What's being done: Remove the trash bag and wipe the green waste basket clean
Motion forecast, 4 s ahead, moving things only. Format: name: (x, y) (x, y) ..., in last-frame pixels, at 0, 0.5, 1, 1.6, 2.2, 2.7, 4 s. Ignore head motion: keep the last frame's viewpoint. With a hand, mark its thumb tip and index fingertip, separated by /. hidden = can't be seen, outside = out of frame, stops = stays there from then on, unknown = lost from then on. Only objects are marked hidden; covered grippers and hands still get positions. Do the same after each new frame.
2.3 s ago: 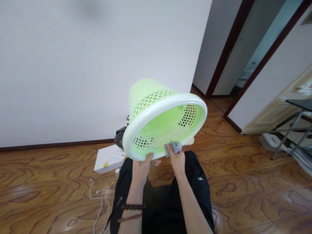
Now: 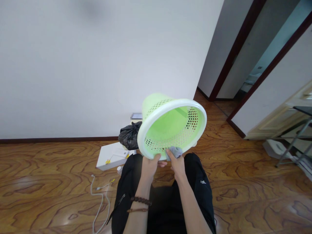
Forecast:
green waste basket: (171, 127) (172, 120) (167, 120) (172, 119) (174, 117) (173, 117) (171, 118)
gray cleaning cloth: (175, 152) (182, 148) (183, 148) (186, 147) (176, 148) (185, 147) (184, 146)
right hand: (172, 149)/(174, 150) (175, 146)/(179, 146) (178, 145)/(177, 148) (179, 145)/(183, 145) (174, 146)/(177, 145) (178, 145)/(182, 144) (181, 143)/(182, 142)

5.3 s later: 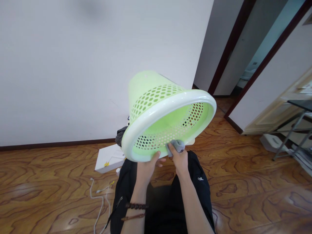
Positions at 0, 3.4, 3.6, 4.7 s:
green waste basket: (166, 117) (163, 106) stops
gray cleaning cloth: (176, 146) hidden (168, 122) (159, 118)
left hand: (159, 151)/(155, 147) (163, 92)/(164, 89) (164, 91)/(165, 90) (159, 91)/(161, 90)

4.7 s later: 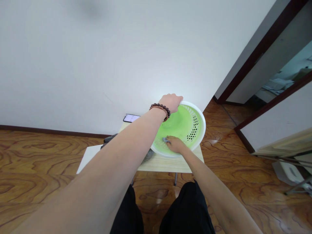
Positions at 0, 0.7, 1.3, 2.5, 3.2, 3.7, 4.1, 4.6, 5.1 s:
gray cleaning cloth: (166, 140) (164, 141) (164, 147) (165, 139) (165, 136) (168, 151) (164, 143) (164, 138) (170, 148)
right hand: (167, 143)/(164, 139) (170, 142)/(167, 142) (171, 148)/(164, 145) (167, 141)/(164, 140) (168, 140)/(165, 137) (172, 153)/(167, 152) (170, 143)/(166, 143) (167, 140)/(165, 140) (174, 148)/(169, 148)

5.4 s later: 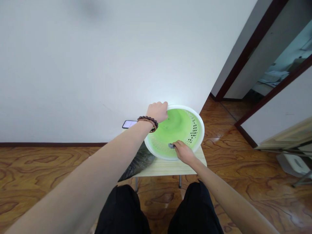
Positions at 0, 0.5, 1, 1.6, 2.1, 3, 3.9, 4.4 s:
gray cleaning cloth: (172, 146) (172, 142) (171, 133) (167, 151) (166, 141) (166, 138) (167, 158) (163, 142)
left hand: (166, 111)/(164, 107) (172, 111)/(183, 102) (171, 110)/(176, 107) stops
right hand: (176, 147)/(172, 145) (177, 144)/(174, 142) (176, 138)/(171, 134) (173, 154)/(166, 153) (170, 142)/(166, 140) (171, 142)/(166, 138) (174, 157)/(167, 156) (169, 146)/(164, 143)

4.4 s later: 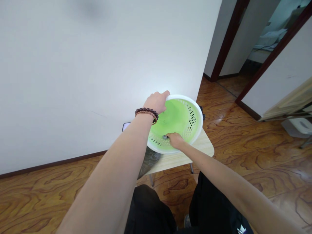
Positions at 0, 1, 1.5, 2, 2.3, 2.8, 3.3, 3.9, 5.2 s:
gray cleaning cloth: (165, 137) (167, 144) (172, 149) (177, 137) (177, 134) (167, 136) (172, 146) (171, 132) (167, 137)
left hand: (162, 105)/(167, 98) (163, 105)/(166, 98) (164, 105)/(166, 99) (165, 107)/(162, 97) (171, 105)/(175, 94) (167, 106)/(172, 101) (167, 106)/(171, 102) (166, 105)/(169, 100) (165, 105)/(169, 98)
right hand: (172, 140)/(166, 137) (173, 145)/(166, 142) (181, 152)/(171, 147) (185, 141)/(178, 136) (183, 137)/(178, 134) (172, 137)/(168, 135) (178, 149)/(170, 147) (178, 135)/(171, 131) (173, 139)/(167, 137)

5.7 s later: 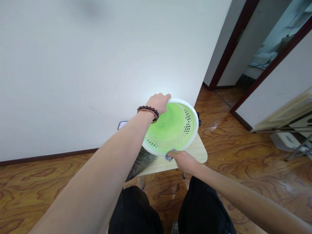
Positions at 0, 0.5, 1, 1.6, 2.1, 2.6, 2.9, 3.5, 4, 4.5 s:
gray cleaning cloth: (169, 157) (162, 139) (169, 157) (162, 138) (170, 152) (174, 135) (166, 130) (167, 151) (162, 137) (170, 151)
left hand: (164, 106)/(168, 101) (164, 106)/(168, 100) (164, 105)/(168, 100) (164, 106)/(168, 100) (164, 105)/(165, 101) (165, 105)/(163, 95) (165, 106)/(165, 88) (166, 107)/(168, 104) stops
right hand: (178, 158)/(167, 156) (168, 141)/(163, 138) (178, 157)/(167, 156) (168, 141)/(163, 139) (178, 154)/(169, 151) (180, 138)/(175, 134) (172, 133)/(168, 130) (175, 153)/(166, 151) (169, 138)/(163, 135) (177, 152)/(167, 151)

